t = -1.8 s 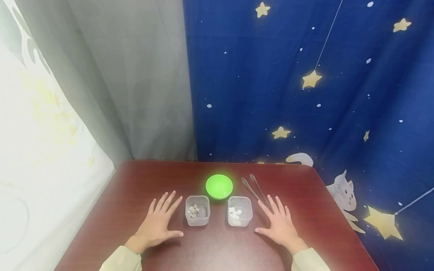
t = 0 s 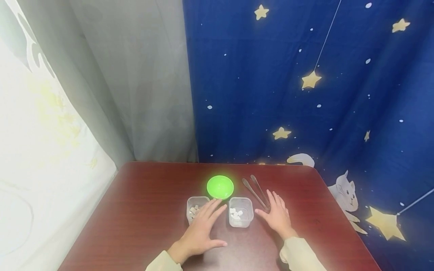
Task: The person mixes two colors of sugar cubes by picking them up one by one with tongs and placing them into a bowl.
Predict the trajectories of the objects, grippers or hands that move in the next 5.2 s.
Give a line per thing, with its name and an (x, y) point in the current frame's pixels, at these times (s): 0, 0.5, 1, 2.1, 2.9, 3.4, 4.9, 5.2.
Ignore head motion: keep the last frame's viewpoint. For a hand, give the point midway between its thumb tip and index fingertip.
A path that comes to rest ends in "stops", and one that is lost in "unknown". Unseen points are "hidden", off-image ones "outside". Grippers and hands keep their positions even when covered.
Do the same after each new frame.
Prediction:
metal tongs: (257, 192) (257, 192) (257, 192) (257, 191) (259, 192) (258, 191) (262, 204) (257, 209)
left hand: (223, 226) (229, 227) (233, 223) (230, 211) (233, 208) (232, 206) (233, 211) (233, 211)
right hand: (258, 201) (259, 199) (260, 200) (261, 202) (263, 198) (263, 196) (271, 207) (266, 210)

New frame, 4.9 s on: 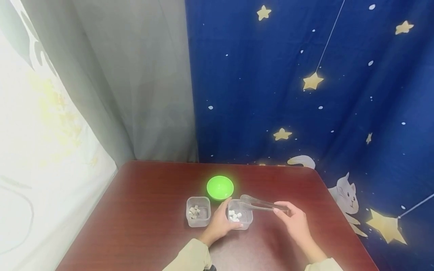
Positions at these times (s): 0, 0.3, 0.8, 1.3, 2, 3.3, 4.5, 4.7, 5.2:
metal tongs: (262, 205) (258, 210) (253, 210) (251, 210) (250, 210) (251, 209) (258, 195) (257, 191) (252, 186)
white sugar cube: hidden hidden hidden hidden hidden (232, 210) (234, 186) (232, 181) (228, 175)
right hand: (271, 207) (266, 210) (261, 211) (258, 210) (253, 211) (255, 212) (263, 198) (262, 195) (257, 190)

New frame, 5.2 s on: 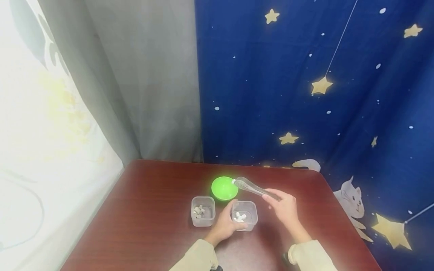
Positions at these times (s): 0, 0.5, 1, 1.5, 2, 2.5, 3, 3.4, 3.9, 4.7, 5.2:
metal tongs: (256, 190) (256, 189) (259, 195) (257, 201) (254, 206) (252, 208) (251, 208) (251, 208) (254, 204) (256, 194) (254, 188)
white sugar cube: (233, 181) (221, 188) stops
white sugar cube: hidden hidden hidden hidden hidden hidden hidden hidden (235, 201) (235, 188) (233, 181)
right hand: (261, 193) (259, 193) (262, 199) (262, 204) (257, 209) (254, 210) (252, 210) (253, 210) (258, 208) (260, 198) (257, 192)

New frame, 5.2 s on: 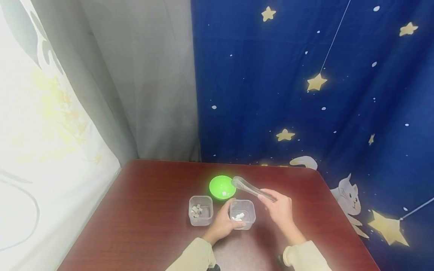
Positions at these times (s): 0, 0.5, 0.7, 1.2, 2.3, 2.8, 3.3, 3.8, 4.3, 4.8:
metal tongs: (254, 190) (251, 187) (251, 187) (252, 192) (253, 205) (252, 212) (251, 212) (253, 216) (255, 213) (257, 207)
white sugar cube: (233, 183) (230, 181) (222, 191) stops
right hand: (256, 194) (253, 192) (253, 191) (256, 196) (258, 208) (255, 213) (254, 213) (256, 218) (259, 214) (262, 210)

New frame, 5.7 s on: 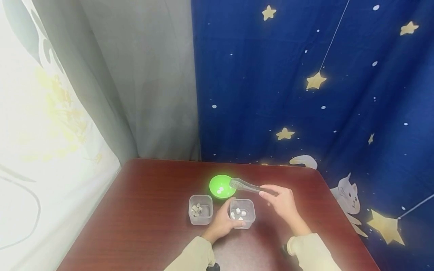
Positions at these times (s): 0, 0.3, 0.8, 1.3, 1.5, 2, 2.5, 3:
metal tongs: (252, 187) (250, 182) (248, 180) (251, 185) (252, 191) (252, 202) (250, 209) (249, 209)
right hand: (257, 191) (254, 184) (252, 183) (256, 188) (257, 193) (257, 205) (252, 209) (251, 210)

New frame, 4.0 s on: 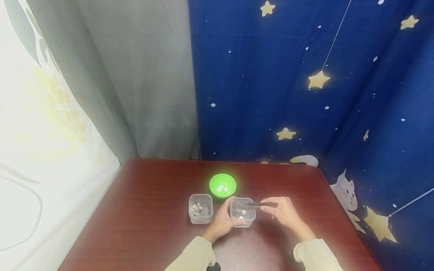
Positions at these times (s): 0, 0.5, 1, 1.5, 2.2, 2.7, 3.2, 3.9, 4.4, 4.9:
metal tongs: (253, 205) (255, 199) (255, 191) (252, 184) (250, 182) (252, 190) (257, 199) (254, 209) (250, 210) (249, 209)
white sugar cube: (233, 205) (234, 198) (234, 188) (232, 179) (220, 191) stops
right hand: (258, 206) (259, 201) (259, 194) (256, 186) (253, 185) (257, 193) (261, 203) (257, 210) (252, 211) (251, 211)

